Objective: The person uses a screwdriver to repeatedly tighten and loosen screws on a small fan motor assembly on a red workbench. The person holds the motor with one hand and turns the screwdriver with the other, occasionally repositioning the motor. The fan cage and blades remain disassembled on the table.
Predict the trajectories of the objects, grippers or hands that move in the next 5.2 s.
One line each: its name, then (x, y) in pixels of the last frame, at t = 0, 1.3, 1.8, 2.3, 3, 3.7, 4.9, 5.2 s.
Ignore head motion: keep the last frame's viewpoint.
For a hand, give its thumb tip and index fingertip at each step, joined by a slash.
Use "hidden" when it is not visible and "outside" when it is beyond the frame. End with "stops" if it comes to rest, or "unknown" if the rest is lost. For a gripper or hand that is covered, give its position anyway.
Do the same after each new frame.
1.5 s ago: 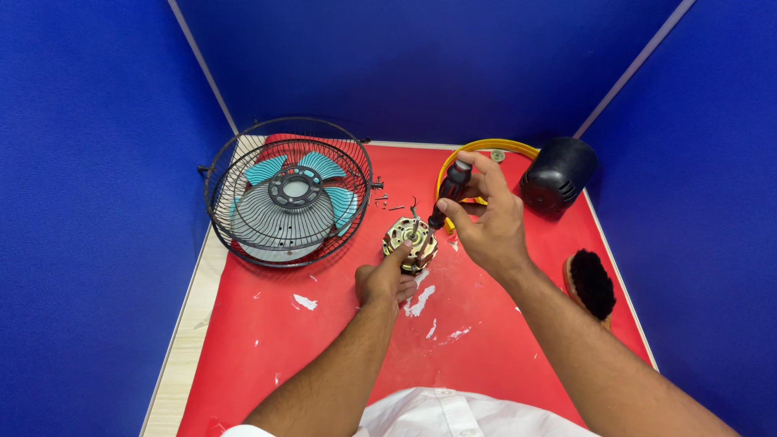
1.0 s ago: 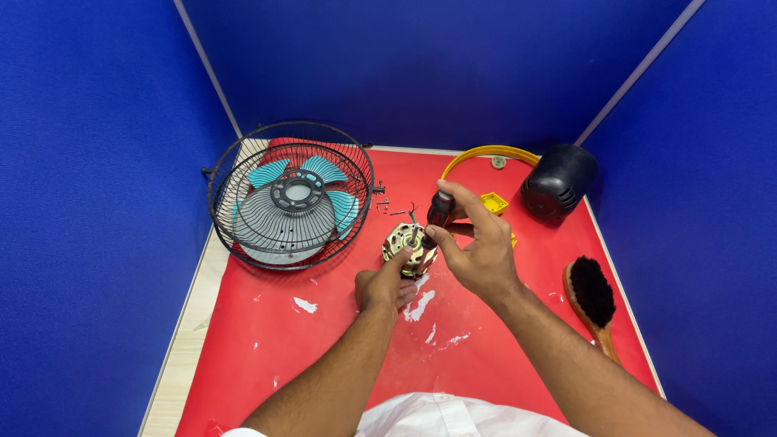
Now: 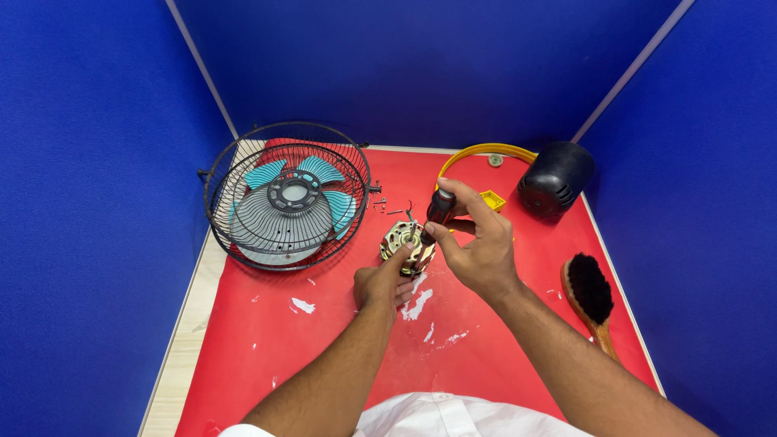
black-handled screwdriver: (435, 220) (425, 224) (423, 226) (424, 230) stops
right hand: (428, 225)/(442, 180) (412, 226)/(423, 191) (420, 229)/(417, 195) (415, 222)/(421, 198) (418, 220)/(418, 206) (418, 219)/(417, 204) (427, 220)/(418, 202) (417, 219)/(418, 201)

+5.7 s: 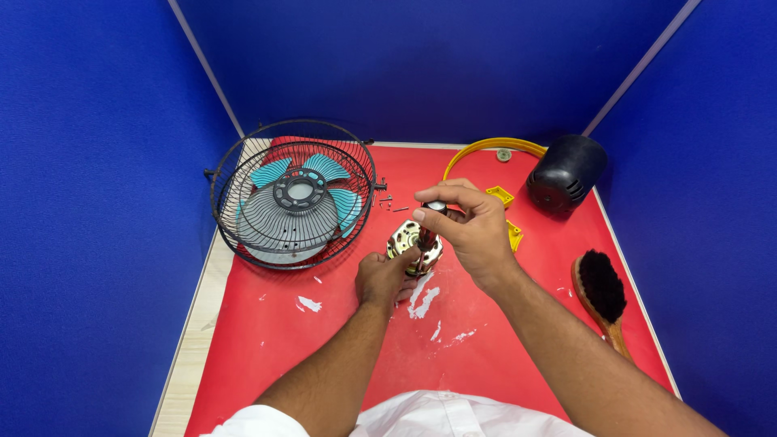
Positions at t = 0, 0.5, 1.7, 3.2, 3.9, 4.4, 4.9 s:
right hand: (420, 215)/(419, 197) (419, 217)/(420, 198) (433, 228)/(421, 204) (427, 229)/(423, 202) (418, 229)/(408, 202) (430, 224)/(419, 201) (426, 227)/(413, 201)

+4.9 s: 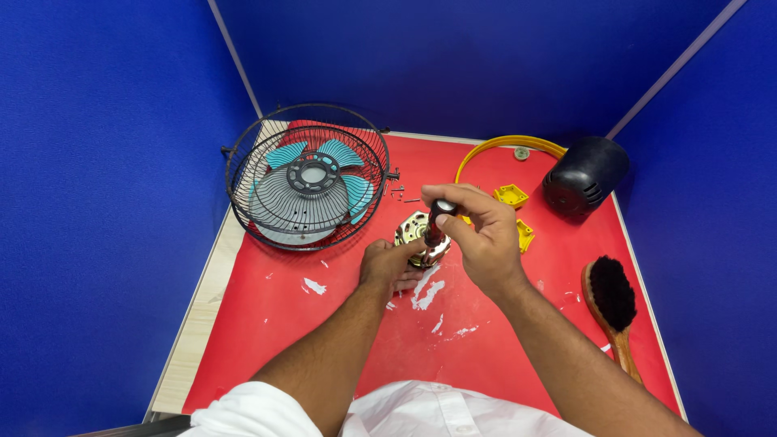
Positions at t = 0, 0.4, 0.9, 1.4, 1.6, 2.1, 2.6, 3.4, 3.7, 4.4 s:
left hand: (425, 242)/(404, 251) (427, 241)/(405, 249) (425, 242)/(407, 250) (427, 244)/(409, 252) (426, 243)/(414, 253) (428, 242)/(419, 254) (427, 245)/(418, 256) (426, 243)/(416, 258) (425, 242)/(418, 255) (426, 241)/(420, 253)

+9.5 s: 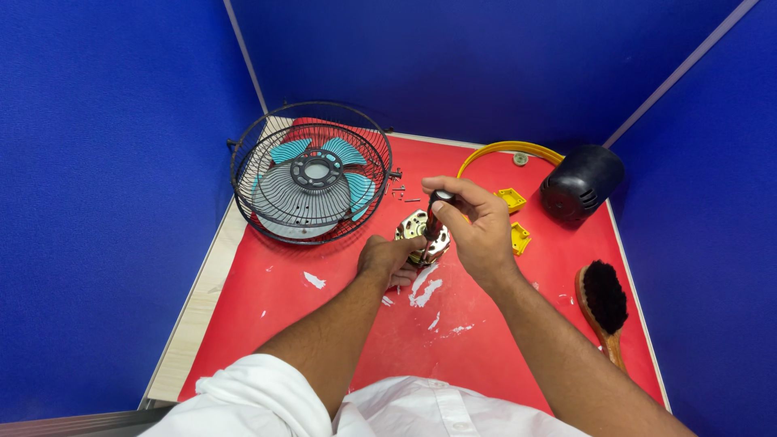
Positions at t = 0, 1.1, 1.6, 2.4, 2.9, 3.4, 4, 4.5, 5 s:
right hand: (437, 206)/(426, 183) (434, 207)/(423, 191) (441, 209)/(429, 185) (436, 202)/(436, 191) (443, 201)/(432, 186) (446, 202)/(437, 188) (454, 202)/(446, 178) (453, 204)/(448, 181) (439, 203)/(439, 182)

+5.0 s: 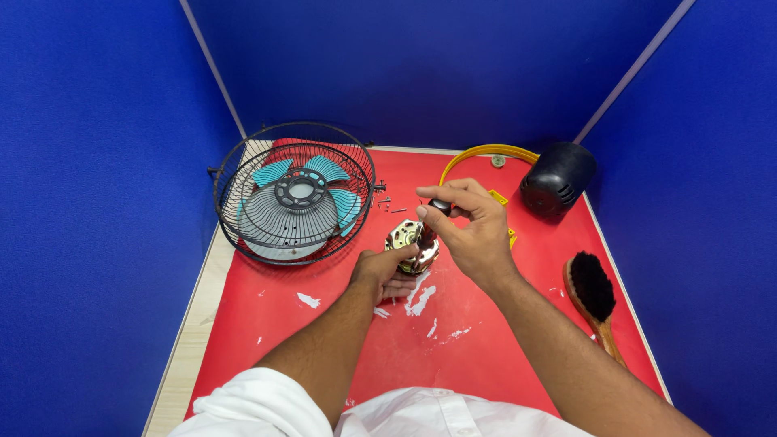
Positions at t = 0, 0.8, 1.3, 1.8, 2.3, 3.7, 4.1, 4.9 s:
black-handled screwdriver: (429, 229) (420, 233) (429, 232) (453, 223) (448, 220) (496, 204) (508, 245) (475, 252)
right hand: (423, 213)/(421, 193) (433, 215)/(420, 193) (426, 216)/(418, 196) (427, 209)/(427, 196) (440, 215)/(424, 191) (516, 161)/(525, 157) (540, 248)/(543, 251) (455, 271)/(460, 264)

